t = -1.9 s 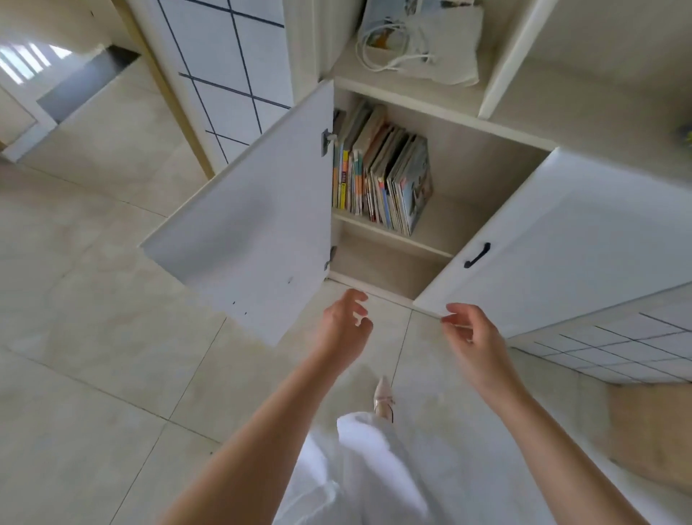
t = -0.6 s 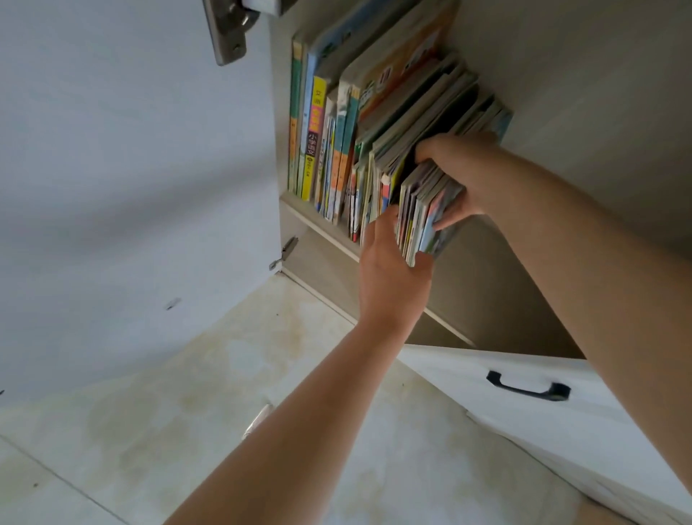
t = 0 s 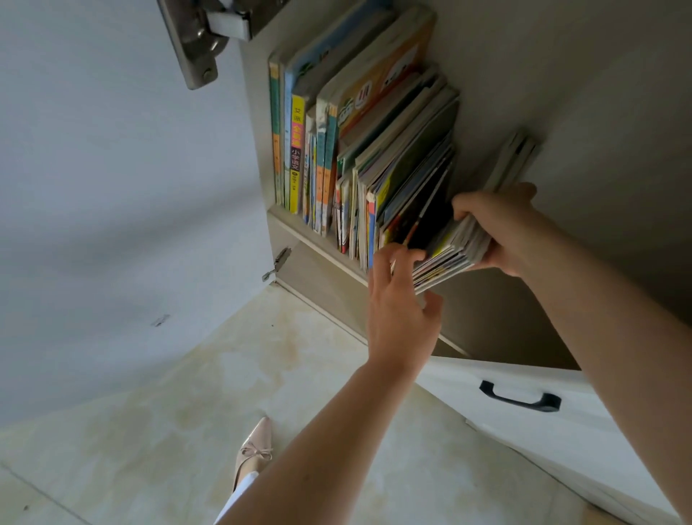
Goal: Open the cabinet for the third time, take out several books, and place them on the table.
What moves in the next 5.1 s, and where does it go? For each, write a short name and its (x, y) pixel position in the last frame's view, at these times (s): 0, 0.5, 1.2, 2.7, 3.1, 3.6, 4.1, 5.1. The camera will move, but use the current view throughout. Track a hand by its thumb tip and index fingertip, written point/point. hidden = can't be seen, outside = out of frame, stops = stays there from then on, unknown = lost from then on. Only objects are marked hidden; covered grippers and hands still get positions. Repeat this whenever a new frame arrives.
stack of picture books with light blue 'The Party' cover: (467, 229) (468, 226) (497, 219) (379, 291) (354, 348) hidden hidden hidden
left hand: (429, 292)/(423, 251) (438, 277)/(403, 222) (451, 293)/(443, 247) (348, 333)/(318, 321) (295, 362)/(263, 310) outside unknown
right hand: (455, 218)/(490, 196) (450, 209)/(492, 193) (472, 229)/(508, 211) (434, 281)/(436, 256) (434, 312)/(433, 274) outside unknown

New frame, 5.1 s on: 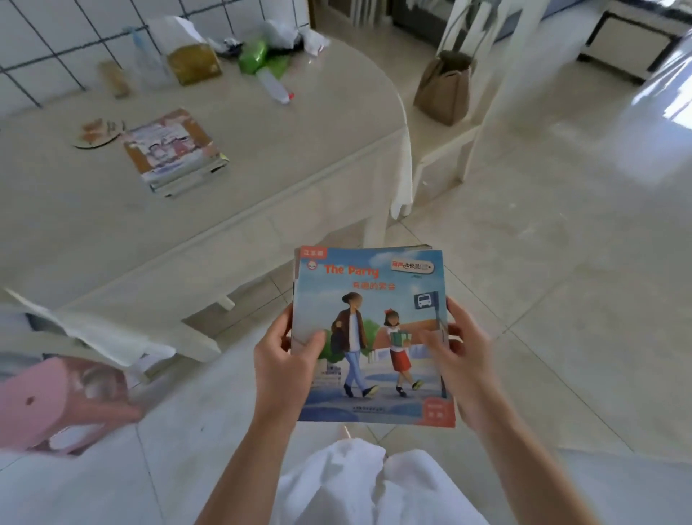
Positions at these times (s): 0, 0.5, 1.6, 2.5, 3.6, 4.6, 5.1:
stack of picture books with light blue 'The Party' cover: (373, 333) (301, 258) (204, 177) (206, 195) (166, 158) (176, 164) (171, 158)
left hand: (323, 330)/(313, 304) (252, 244)/(223, 221) (155, 170)/(126, 148) (165, 196)/(148, 187) (124, 146)/(122, 147) (134, 146)/(124, 135) (117, 130)/(99, 119)
right hand: (425, 327)/(429, 294) (325, 227)/(326, 202) (213, 139)/(213, 129) (219, 165)/(207, 136) (177, 114)/(178, 121) (182, 128)/(181, 130) (196, 116)/(200, 117)

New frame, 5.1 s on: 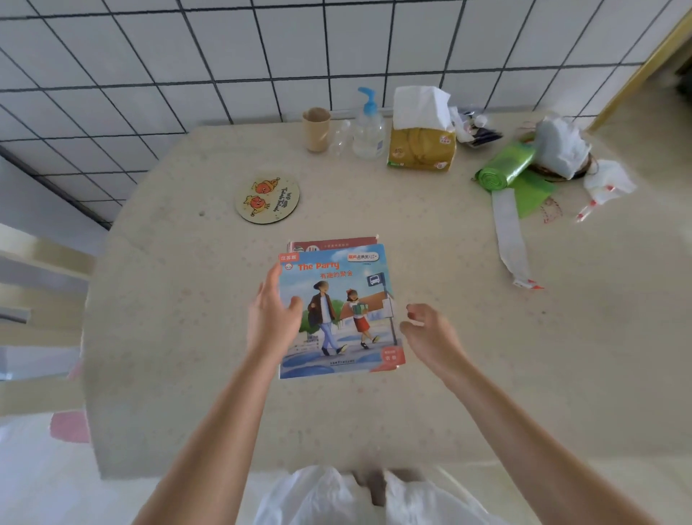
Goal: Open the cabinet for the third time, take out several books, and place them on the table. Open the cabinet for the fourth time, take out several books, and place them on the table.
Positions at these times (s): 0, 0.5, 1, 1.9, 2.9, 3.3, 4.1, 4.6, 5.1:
left hand: (293, 297)/(280, 263) (407, 378)/(424, 355) outside unknown
right hand: (406, 325)/(408, 306) (472, 413)/(475, 390) outside unknown

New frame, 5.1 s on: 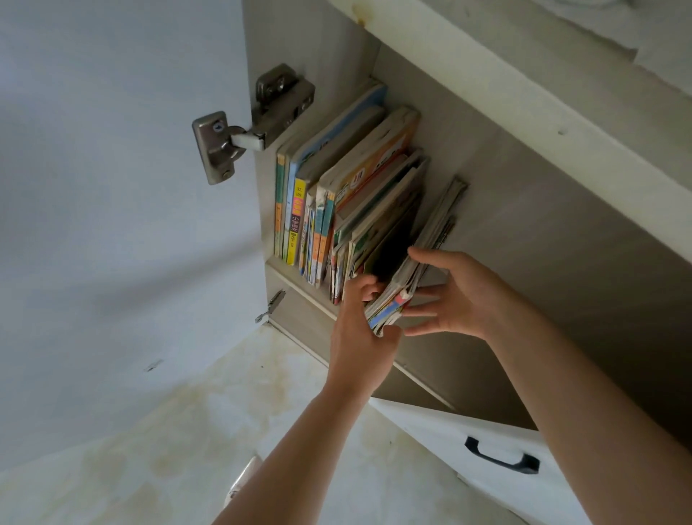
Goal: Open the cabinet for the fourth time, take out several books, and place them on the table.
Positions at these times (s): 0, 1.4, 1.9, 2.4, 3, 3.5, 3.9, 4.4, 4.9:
stack of picture books with purple cat cover: (414, 265) (380, 331) (363, 348) (343, 323) (287, 501) outside hidden hidden hidden
left hand: (395, 327)/(382, 281) (342, 372)/(340, 336) (330, 363)/(325, 344) (306, 372)/(299, 336) outside unknown
right hand: (403, 258)/(400, 269) (436, 333)/(447, 284) (395, 342)/(399, 305) (398, 340)/(400, 313) outside/(399, 521) unknown

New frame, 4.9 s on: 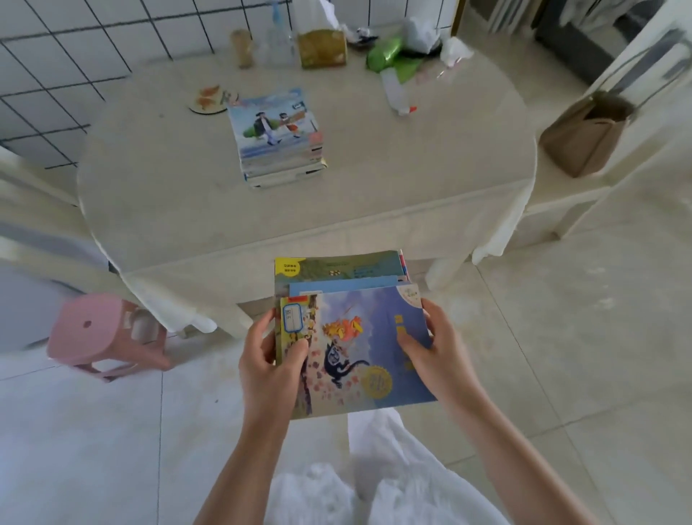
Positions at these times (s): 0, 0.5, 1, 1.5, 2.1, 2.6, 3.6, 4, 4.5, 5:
stack of picture books with purple cat cover: (351, 336) (334, 208) (297, 150) (293, 150) (298, 168) (285, 98) (265, 101) (267, 103) (267, 102) (261, 105)
left hand: (302, 343)/(279, 311) (294, 226)/(271, 200) (266, 185)/(248, 150) (265, 170)/(255, 152) (269, 194)/(263, 189) (259, 138)/(241, 104) (237, 116)/(230, 117) (236, 119)/(233, 119) (235, 116)/(223, 116) (284, 95)/(285, 85)
right hand: (402, 333)/(405, 304) (376, 204)/(368, 187) (339, 149)/(334, 129) (332, 167)/(324, 138) (336, 174)/(330, 150) (331, 112)/(326, 91) (304, 101)/(293, 93) (305, 107)/(299, 100) (306, 110)/(308, 98) (335, 112)/(337, 99)

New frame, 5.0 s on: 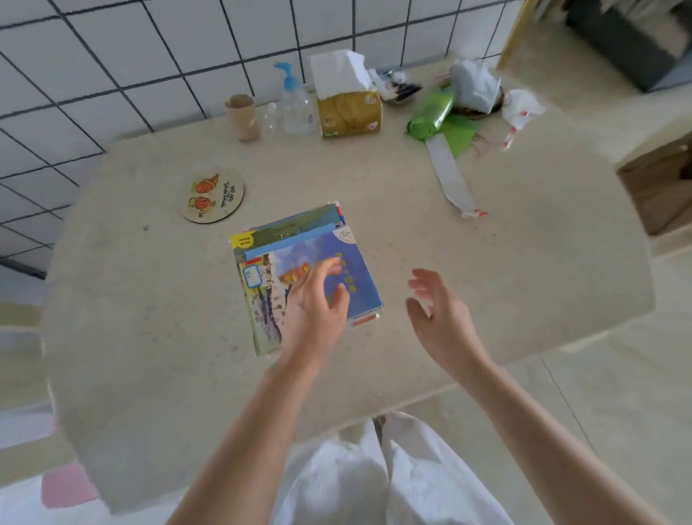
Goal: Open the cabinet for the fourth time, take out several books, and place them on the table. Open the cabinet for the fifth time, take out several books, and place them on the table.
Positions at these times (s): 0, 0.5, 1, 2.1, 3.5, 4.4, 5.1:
left hand: (338, 284)/(336, 262) (487, 449)/(503, 427) outside unknown
right hand: (414, 303)/(413, 275) (539, 499)/(554, 470) outside unknown

